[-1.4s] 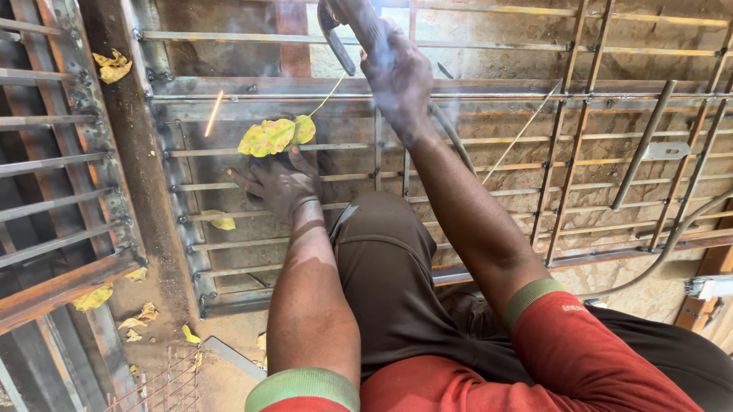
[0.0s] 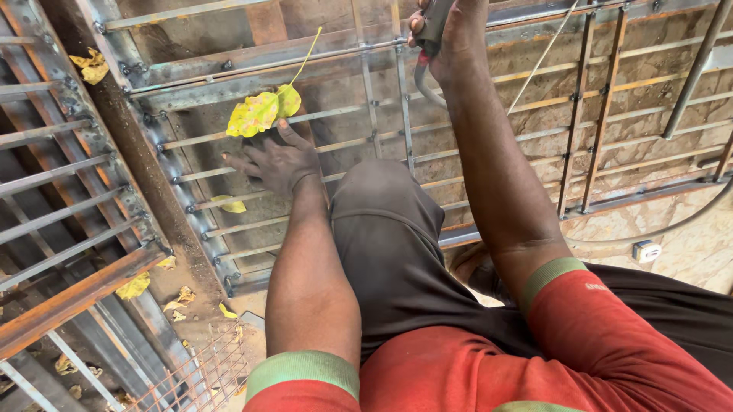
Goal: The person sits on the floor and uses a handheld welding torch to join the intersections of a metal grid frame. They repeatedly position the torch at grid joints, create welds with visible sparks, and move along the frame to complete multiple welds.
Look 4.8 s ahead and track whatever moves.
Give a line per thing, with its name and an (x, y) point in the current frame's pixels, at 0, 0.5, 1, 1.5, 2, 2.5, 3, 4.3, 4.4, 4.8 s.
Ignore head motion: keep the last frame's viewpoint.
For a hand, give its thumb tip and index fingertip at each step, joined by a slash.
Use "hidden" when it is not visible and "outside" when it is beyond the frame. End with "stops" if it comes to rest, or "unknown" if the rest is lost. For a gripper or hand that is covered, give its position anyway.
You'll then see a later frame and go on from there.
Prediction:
grey welding electrode holder with cable: (435, 18) (445, 9) outside outside outside outside outside outside outside outside
left hand: (281, 119)/(267, 142) (284, 118)/(262, 136) (305, 112)/(271, 123) (305, 118)/(275, 131) (291, 120)/(257, 125) (283, 121)/(264, 142) (281, 123)/(261, 143) (280, 123)/(263, 146) (280, 124)/(263, 146) (274, 126)/(256, 146)
right hand: outside outside outside outside outside outside outside outside outside (371, 28)/outside

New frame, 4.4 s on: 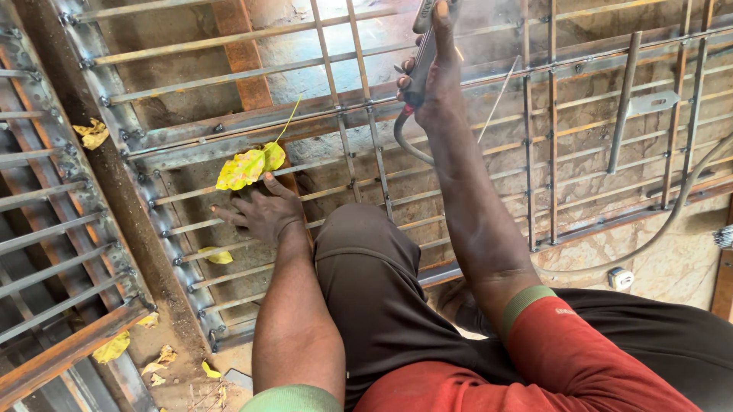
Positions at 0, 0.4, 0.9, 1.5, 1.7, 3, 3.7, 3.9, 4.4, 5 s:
grey welding electrode holder with cable: (426, 46) (354, 53) (292, 89) (289, 97) (288, 95) (287, 94) (258, 115) (260, 114) (261, 111) (265, 107)
left hand: (267, 173)/(252, 194) (261, 175)/(245, 194) (252, 177)/(239, 195) (251, 178)/(238, 193) (249, 177)/(232, 192) (251, 179)/(238, 195) (243, 182)/(228, 194) (242, 182)/(223, 191) (240, 180)/(216, 189) (245, 178)/(225, 190)
right hand: (446, 20)/(418, 37) (338, 96)/(359, 69) (306, 137)/(315, 89) (295, 135)/(309, 92) (297, 135)/(310, 93) (308, 139)/(315, 95) (288, 153)/(282, 113) (289, 153)/(285, 112) (286, 148)/(284, 106) (290, 147)/(289, 106)

